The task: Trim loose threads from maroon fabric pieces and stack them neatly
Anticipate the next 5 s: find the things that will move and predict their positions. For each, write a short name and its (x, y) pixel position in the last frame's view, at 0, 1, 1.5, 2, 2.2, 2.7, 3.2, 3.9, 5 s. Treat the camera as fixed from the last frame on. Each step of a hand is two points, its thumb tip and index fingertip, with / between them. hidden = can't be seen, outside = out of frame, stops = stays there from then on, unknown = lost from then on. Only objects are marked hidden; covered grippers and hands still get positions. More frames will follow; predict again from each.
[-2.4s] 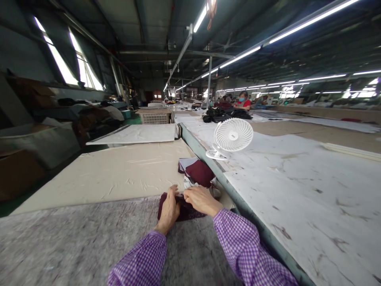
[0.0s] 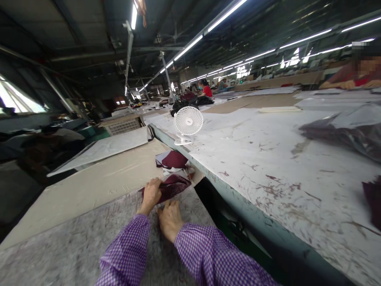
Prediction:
small stack of maroon fabric pieces with speckled band: (171, 187) (145, 169) (200, 164) (276, 184) (293, 186) stops
left hand: (158, 188)/(164, 184) (143, 176)/(141, 172) (195, 175)/(194, 170) (234, 188)/(227, 178) (237, 191)/(235, 187) (241, 196)/(246, 194) (251, 198)/(258, 197) (251, 200)/(257, 196) (238, 185)/(242, 180)
right hand: (161, 211)/(162, 212) (182, 171)/(175, 176) (205, 155)/(201, 156) (265, 166)/(259, 157) (276, 179)/(267, 175) (282, 195)/(277, 197) (276, 200)/(274, 201) (277, 194)/(276, 201) (260, 188)/(262, 189)

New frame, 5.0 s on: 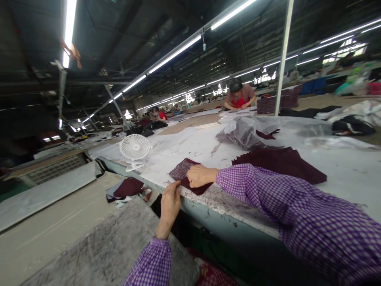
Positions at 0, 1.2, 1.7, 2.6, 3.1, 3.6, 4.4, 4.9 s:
maroon fabric piece: hidden hidden hidden (209, 159) (215, 206) (222, 210) (224, 207) (225, 206)
left hand: (179, 188)/(182, 182) (181, 183)/(190, 171) (183, 182)/(185, 170) (182, 166)/(194, 171) (207, 205)/(204, 182) (215, 184)/(216, 182) (216, 183)/(221, 186) (214, 184)/(218, 187)
right hand: (193, 184)/(195, 184) (189, 180)/(192, 176) (188, 181)/(191, 179) (205, 156)/(205, 157) (217, 186)/(206, 172) (225, 192)/(212, 178) (228, 183)/(226, 186) (226, 183)/(219, 183)

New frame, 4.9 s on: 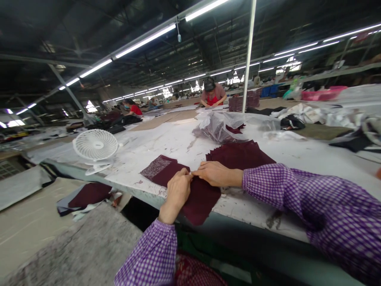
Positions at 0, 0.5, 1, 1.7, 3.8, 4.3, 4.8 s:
maroon fabric piece: (200, 199) (195, 200) (193, 203) (191, 203) (238, 163) (234, 154) (234, 154)
maroon fabric piece: hidden hidden hidden hidden (170, 170) (168, 170) (172, 178)
left hand: (189, 178)/(194, 181) (179, 188)/(183, 189) (174, 191)/(178, 193) (165, 199)/(175, 193) (172, 172)/(171, 173) (167, 170)/(166, 172) unknown
right hand: (201, 176)/(195, 177) (204, 177)/(194, 180) (199, 181)/(181, 186) (193, 182)/(175, 191) (234, 145)/(231, 145) unknown

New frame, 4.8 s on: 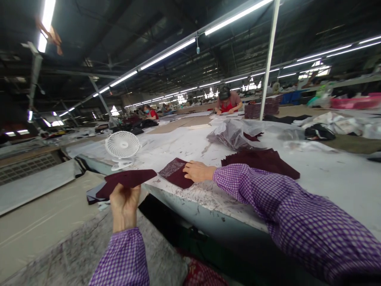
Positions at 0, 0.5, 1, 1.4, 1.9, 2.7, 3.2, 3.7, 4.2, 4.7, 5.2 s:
maroon fabric piece: (187, 180) (192, 191) (210, 201) (214, 203) (215, 203) (211, 204) (208, 206) (207, 206) (207, 207) (216, 200) (252, 170)
right hand: (185, 176)/(184, 174) (202, 172)/(200, 171) (219, 189)/(203, 174) (219, 180)/(215, 183) (217, 177)/(215, 180) (217, 182)/(211, 184) (214, 186)/(198, 189) (210, 186)/(192, 191) (204, 188)/(188, 191) (214, 181)/(212, 179) (247, 151)/(240, 149)

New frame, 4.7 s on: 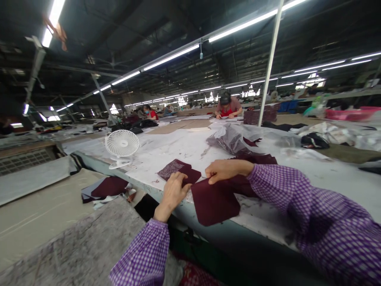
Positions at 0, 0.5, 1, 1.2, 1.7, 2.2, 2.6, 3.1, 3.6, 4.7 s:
maroon fabric piece: (215, 201) (250, 173) (255, 163) stops
maroon fabric piece: hidden hidden (184, 174) (186, 175) (168, 168) (158, 174) (203, 186) (207, 200) stops
left hand: (189, 183)/(188, 179) (191, 179)/(189, 178) (183, 178)/(186, 178) (183, 178)/(186, 178) (158, 171)/(157, 174) (157, 179)/(155, 180) (196, 192)/(200, 196) (200, 181)/(204, 178) (202, 182)/(207, 183) (184, 188)/(190, 190)
right hand: (212, 183)/(210, 181) (245, 155)/(238, 153) (224, 157)/(216, 160) (211, 165)/(204, 167) (178, 180)/(179, 176) (182, 165)/(180, 169) (208, 188)/(198, 173) (212, 183)/(203, 171) (216, 180)/(214, 184) (214, 183)/(207, 185)

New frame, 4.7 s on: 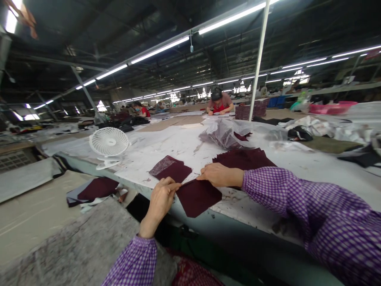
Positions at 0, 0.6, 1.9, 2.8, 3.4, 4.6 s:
maroon fabric piece: (199, 196) (196, 198) (213, 183) (250, 158) stops
maroon fabric piece: hidden hidden hidden (173, 170) (117, 168) (194, 196)
left hand: (177, 186)/(183, 187) (178, 186)/(183, 186) (183, 178)/(181, 174) (171, 171)/(171, 173) (115, 176)/(114, 178) (185, 174)/(184, 171)
right hand: (207, 179)/(200, 180) (200, 180)/(184, 185) (217, 165)/(214, 164) (185, 168)/(185, 172) (171, 177)/(170, 172) (201, 186)/(191, 172)

